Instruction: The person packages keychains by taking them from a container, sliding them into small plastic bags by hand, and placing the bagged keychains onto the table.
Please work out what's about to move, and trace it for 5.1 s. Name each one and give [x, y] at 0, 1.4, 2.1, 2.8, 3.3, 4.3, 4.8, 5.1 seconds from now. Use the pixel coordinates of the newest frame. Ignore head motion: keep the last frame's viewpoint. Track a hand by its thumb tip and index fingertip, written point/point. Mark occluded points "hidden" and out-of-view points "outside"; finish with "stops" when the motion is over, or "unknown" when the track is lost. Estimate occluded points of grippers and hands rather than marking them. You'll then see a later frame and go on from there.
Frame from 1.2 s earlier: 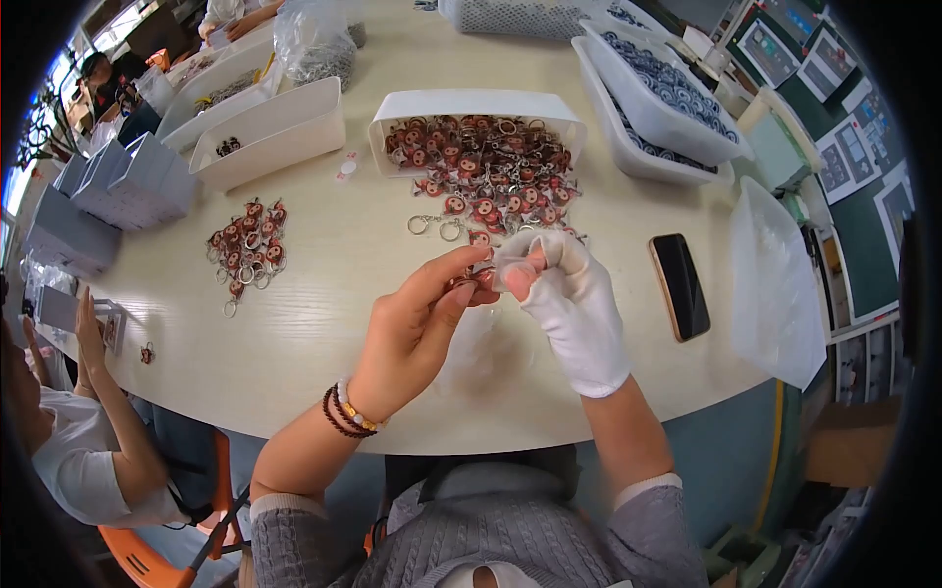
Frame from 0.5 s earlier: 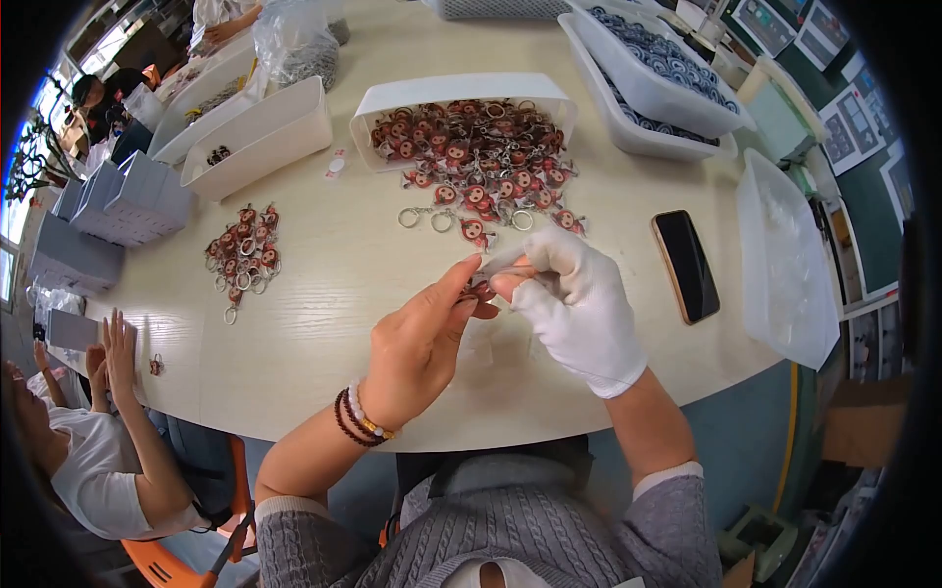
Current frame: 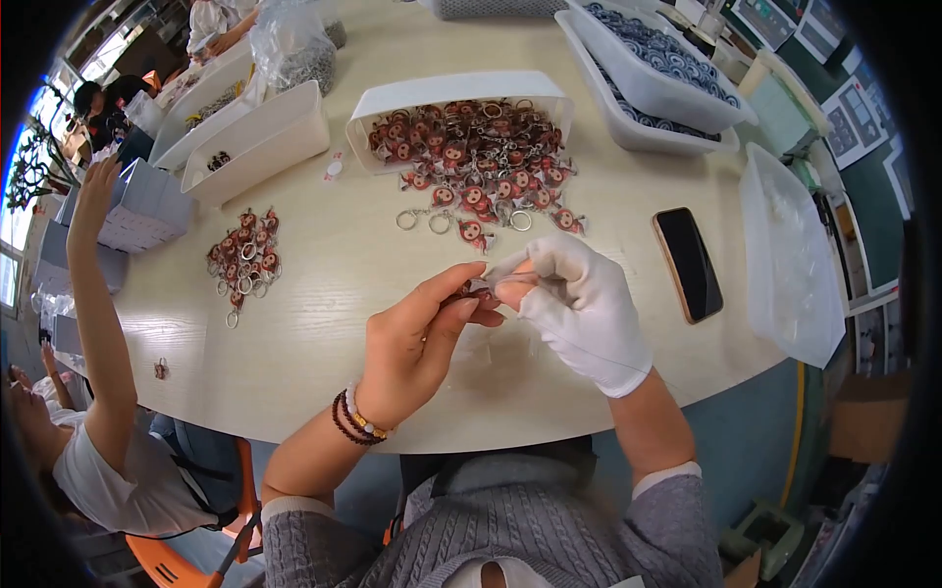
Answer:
red cartoon charm keychain: [481, 291] hidden [418, 263] hidden hidden hidden hidden hidden
clump of clear plastic film: [477, 350] [477, 350] [477, 350] [477, 350] [466, 322] hidden hidden hidden
left hand: [467, 305]/[478, 264] [453, 313]/[433, 231] [421, 315]/[407, 208] [253, 250]/[226, 211] [476, 351]/[441, 253] [558, 367]/[561, 353] [422, 397]/[428, 382] [430, 402]/[428, 391]
right hand: [503, 293]/[504, 278] [474, 270]/[468, 251] [432, 284]/[436, 264] [470, 328]/[477, 312] [552, 351]/[549, 310] [674, 365]/[666, 346] stops

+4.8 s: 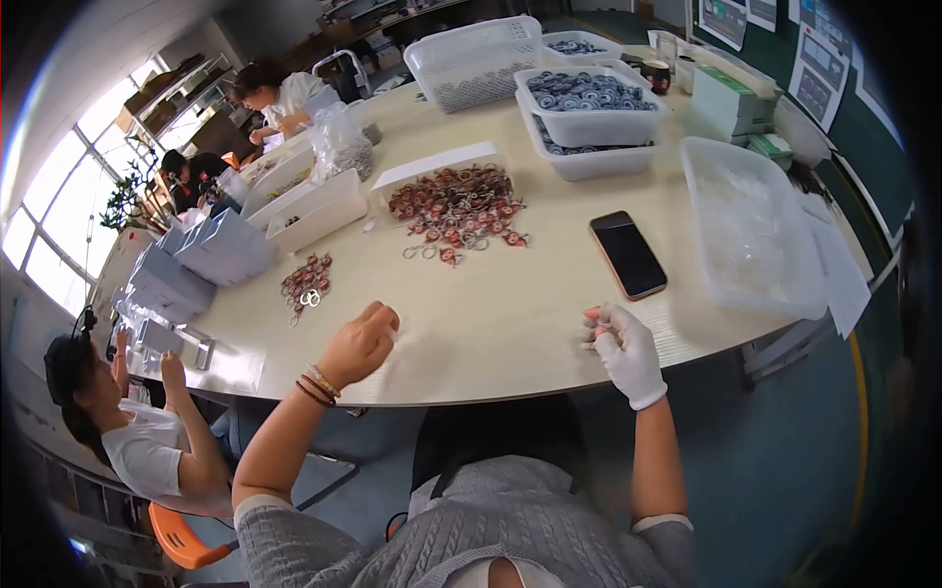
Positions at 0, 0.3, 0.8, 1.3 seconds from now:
left hand: [386, 334]/[391, 325] [406, 360]/[405, 351] [376, 314]/[381, 314] [513, 368]/[515, 355]

